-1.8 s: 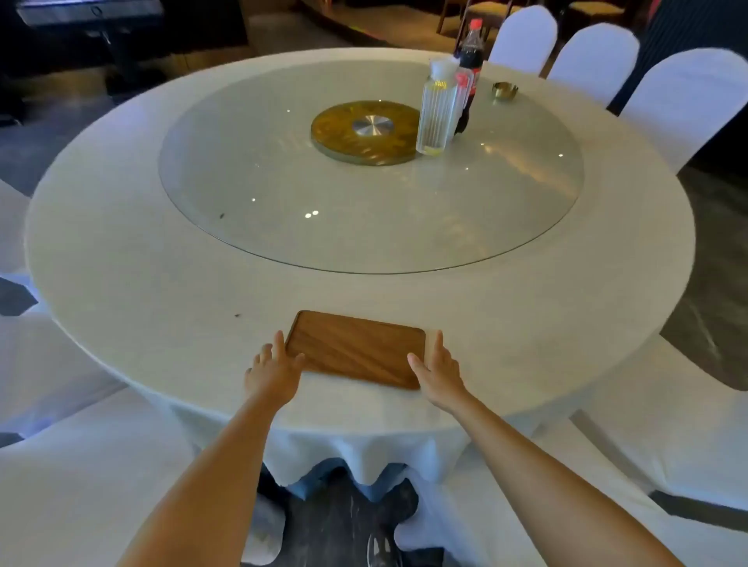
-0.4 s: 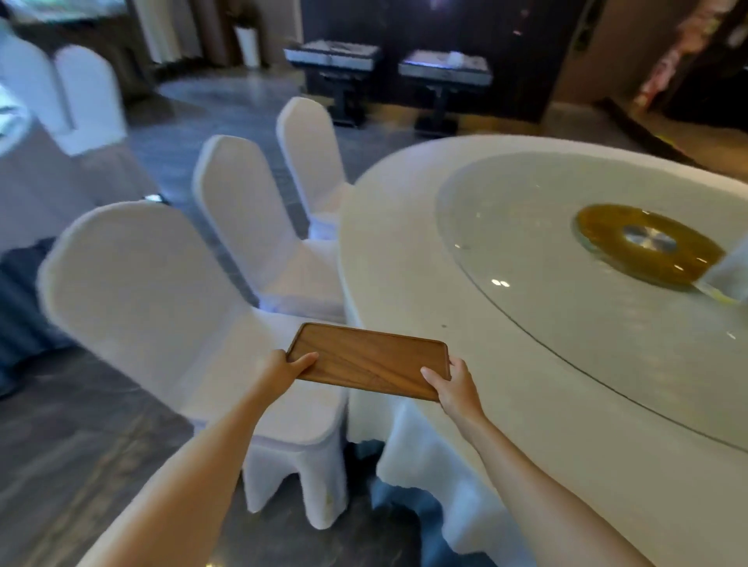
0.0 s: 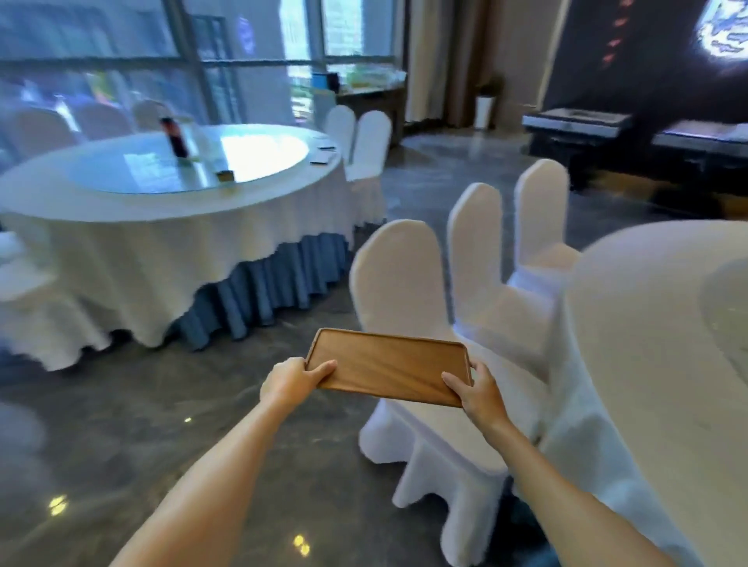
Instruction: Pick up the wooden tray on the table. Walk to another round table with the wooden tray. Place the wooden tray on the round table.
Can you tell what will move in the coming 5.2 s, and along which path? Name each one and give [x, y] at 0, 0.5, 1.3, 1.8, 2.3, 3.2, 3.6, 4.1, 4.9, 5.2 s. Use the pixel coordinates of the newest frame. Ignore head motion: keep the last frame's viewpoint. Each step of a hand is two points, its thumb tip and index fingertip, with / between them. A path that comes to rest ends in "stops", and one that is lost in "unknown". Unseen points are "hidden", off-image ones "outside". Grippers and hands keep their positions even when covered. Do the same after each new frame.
golden-brown wooden tray: [388, 367] [237, 354] [258, 221] [275, 189] [321, 170] [340, 143] [324, 137] [317, 144] [323, 155] [324, 155]
left hand: [332, 359]/[310, 381] [176, 365]/[152, 400] [220, 226]/[208, 245] [248, 189]/[239, 203] [298, 169]/[290, 180] [324, 147]/[321, 154] [308, 143]/[310, 147] [306, 151]/[313, 153] [316, 161]/[322, 166] [317, 161]/[324, 165]
right hand: [442, 372]/[460, 360] [289, 344]/[311, 323] [292, 214]/[304, 207] [299, 185]/[310, 183] [338, 169]/[349, 168] [353, 138]/[359, 137] [335, 133]/[338, 132] [324, 138]/[322, 141] [328, 148]/[326, 152] [328, 149]/[328, 153]

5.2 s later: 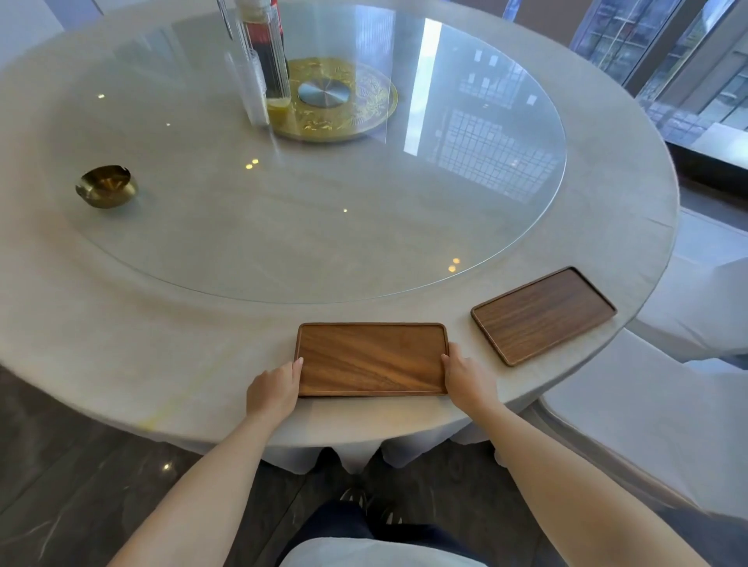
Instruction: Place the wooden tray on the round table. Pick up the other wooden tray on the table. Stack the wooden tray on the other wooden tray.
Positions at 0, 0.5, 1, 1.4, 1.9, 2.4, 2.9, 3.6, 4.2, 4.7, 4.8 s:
reddish-brown wooden tray: [543, 316] [543, 316] [543, 316] [543, 316] [544, 316] [549, 303] [445, 283] [377, 355] stops
left hand: [297, 356]/[289, 390] [299, 356]/[291, 390] [378, 291]/[364, 304] [491, 304]/[470, 317] [490, 315]/[467, 334] [486, 292]/[466, 307] [366, 259]/[353, 274] [301, 331]/[291, 343] [293, 337]/[285, 350] [316, 339]/[301, 359] [322, 345]/[306, 356]
right hand: [445, 352]/[449, 352] [446, 353]/[449, 351] [516, 282]/[519, 270] [613, 266]/[614, 259] [604, 285]/[604, 299] [614, 282]/[621, 302] [521, 268]/[514, 278] [450, 340]/[445, 328] [446, 342]/[447, 331] [431, 352]/[448, 355] [428, 350]/[446, 361]

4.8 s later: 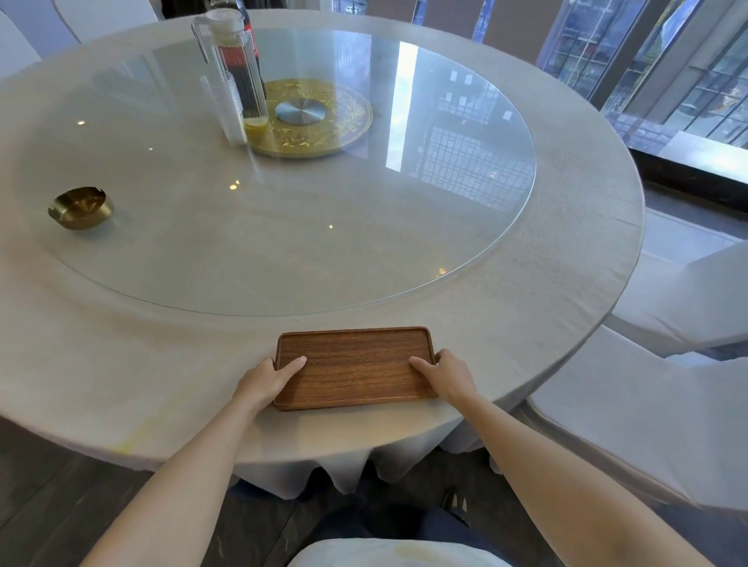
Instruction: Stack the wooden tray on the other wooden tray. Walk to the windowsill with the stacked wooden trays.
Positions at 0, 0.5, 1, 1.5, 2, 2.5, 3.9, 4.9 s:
reddish-brown wooden tray: [355, 367] [371, 366] [589, 397] outside outside outside outside outside
left hand: [303, 355]/[289, 368] [326, 349]/[306, 370] [542, 348]/[503, 351] outside outside outside outside outside
right hand: [410, 355]/[430, 365] [424, 357]/[440, 376] [664, 432]/[667, 457] outside outside outside outside outside

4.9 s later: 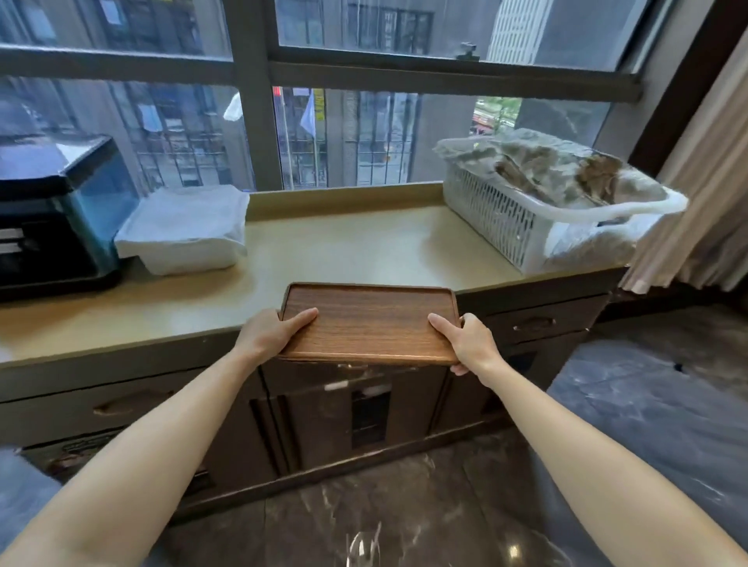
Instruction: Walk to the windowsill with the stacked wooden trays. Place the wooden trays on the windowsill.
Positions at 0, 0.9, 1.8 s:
reddish-brown wooden tray: [369, 323] [354, 214] [341, 214]
left hand: [318, 308]/[298, 333] [321, 211]/[310, 233] [303, 207]/[295, 223]
right hand: [430, 313]/[447, 326] [383, 199]/[395, 211] [366, 202]/[378, 215]

